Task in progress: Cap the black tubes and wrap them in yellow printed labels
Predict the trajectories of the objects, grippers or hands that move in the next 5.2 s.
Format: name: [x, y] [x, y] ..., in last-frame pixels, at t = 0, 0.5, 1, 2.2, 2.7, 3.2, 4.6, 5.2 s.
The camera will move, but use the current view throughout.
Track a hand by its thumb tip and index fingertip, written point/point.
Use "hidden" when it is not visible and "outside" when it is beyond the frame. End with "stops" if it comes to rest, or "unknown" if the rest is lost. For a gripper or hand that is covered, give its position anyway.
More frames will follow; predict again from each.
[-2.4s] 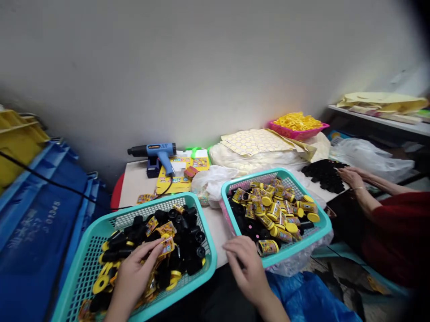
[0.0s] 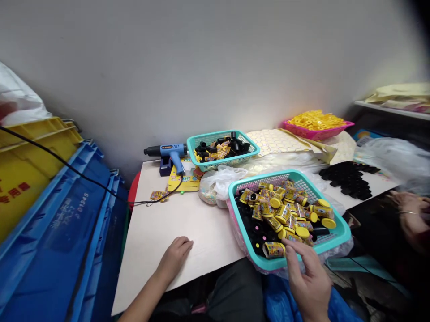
teal basket of yellow-labelled tubes: [288, 217] [288, 217] [288, 217] [285, 221] [206, 237] [122, 253] stops
left hand: [192, 245]/[196, 246] [229, 177]/[228, 172] [232, 174]/[231, 176] [236, 211]/[233, 205] unknown
right hand: [287, 249]/[283, 243] [288, 258]/[283, 251] [290, 253]/[285, 246] [401, 241]/[376, 225] [234, 290]/[224, 265] [223, 262]/[224, 273] [190, 264]/[190, 246] [183, 282]/[185, 255]

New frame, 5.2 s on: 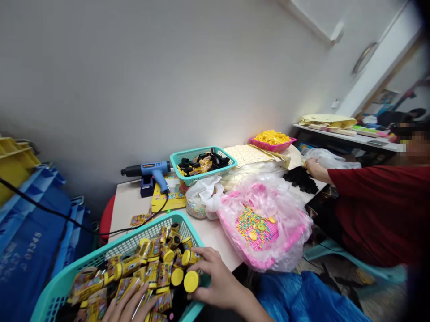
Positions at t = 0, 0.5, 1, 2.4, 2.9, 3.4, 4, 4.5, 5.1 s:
teal basket of yellow-labelled tubes: [124, 282] [124, 282] [124, 282] [124, 282] [124, 282] [124, 282] [124, 282] [124, 282] [129, 320]
labelled tube with yellow cap: [191, 282] [186, 289] [186, 291] [187, 288] [189, 285] [192, 279] [194, 249] hidden hidden
right hand: [188, 312]/[186, 279] [183, 307]/[180, 277] [186, 300]/[181, 277] [189, 291]/[183, 271] [188, 294]/[184, 270] [192, 289]/[187, 270] [182, 252]/[185, 237] [184, 289]/[187, 272] [203, 234]/[198, 225]

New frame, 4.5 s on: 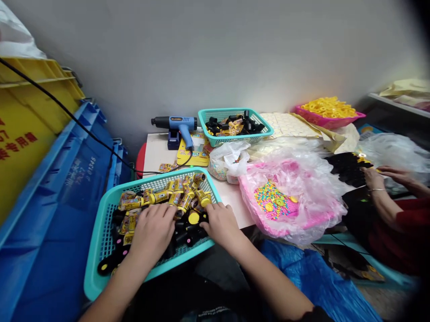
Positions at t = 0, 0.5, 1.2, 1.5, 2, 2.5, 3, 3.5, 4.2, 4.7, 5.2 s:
teal basket of yellow-labelled tubes: [153, 227] [160, 230] [146, 188] stops
black tube: hidden hidden hidden [212, 186] [220, 194] stops
black tube: hidden hidden hidden hidden [167, 197] [205, 213] [209, 195] stops
black tube: hidden hidden hidden hidden hidden hidden [206, 175] [220, 187] stops
black tube: hidden hidden hidden hidden hidden hidden hidden hidden [206, 218] [218, 201] hidden
left hand: [172, 218]/[177, 211] [171, 257]/[182, 260] [157, 215]/[165, 228] [175, 203]/[175, 204] [169, 202]/[172, 199] [207, 223]/[214, 217] [218, 205]/[219, 196] [171, 199]/[176, 198] [199, 221]/[206, 212] [214, 210]/[218, 204] unknown
right hand: [201, 225]/[206, 214] [222, 191]/[219, 183] [175, 206]/[180, 198] [204, 189]/[204, 180] [211, 192]/[212, 188] [190, 192]/[189, 194] [213, 174]/[212, 175] [212, 177]/[214, 178] [232, 195]/[230, 195] [220, 189]/[221, 187] [179, 192]/[180, 188]

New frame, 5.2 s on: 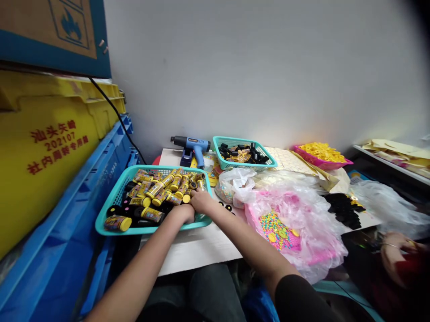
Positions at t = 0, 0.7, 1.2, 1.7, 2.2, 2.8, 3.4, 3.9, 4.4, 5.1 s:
black tube: hidden [207, 241] [222, 223] [223, 223] hidden hidden hidden hidden hidden hidden
black tube: hidden [228, 216] [235, 228] stops
black tube: hidden hidden hidden hidden [200, 251] [218, 229] hidden hidden hidden hidden
black tube: hidden hidden hidden hidden hidden hidden hidden [155, 215] [202, 240] [203, 240]
right hand: [189, 208]/[190, 204] [233, 222]/[226, 213] [238, 237]/[236, 226] [180, 221]/[180, 216] [223, 227]/[219, 218] [217, 220]/[215, 213] [173, 208]/[173, 203] [219, 201]/[217, 195] [215, 203]/[214, 199] [165, 210]/[164, 203]

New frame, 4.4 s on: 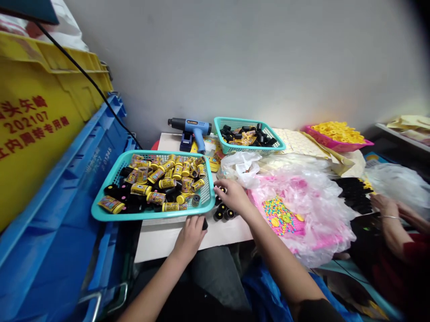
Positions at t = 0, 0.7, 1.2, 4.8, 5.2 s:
black tube: [202, 224] [202, 225] [214, 218] [220, 219] [220, 219]
black tube: hidden [161, 187] [250, 190] hidden hidden
black tube: hidden hidden hidden [208, 236] [230, 238]
left hand: [203, 231]/[207, 219] [205, 234]/[212, 227] [212, 222]/[214, 209] [211, 242]/[206, 227] [224, 251]/[219, 237]
right hand: [215, 188]/[214, 184] [163, 195]/[162, 188] [248, 187]/[244, 191] [245, 224]/[243, 217] [230, 242]/[229, 231]

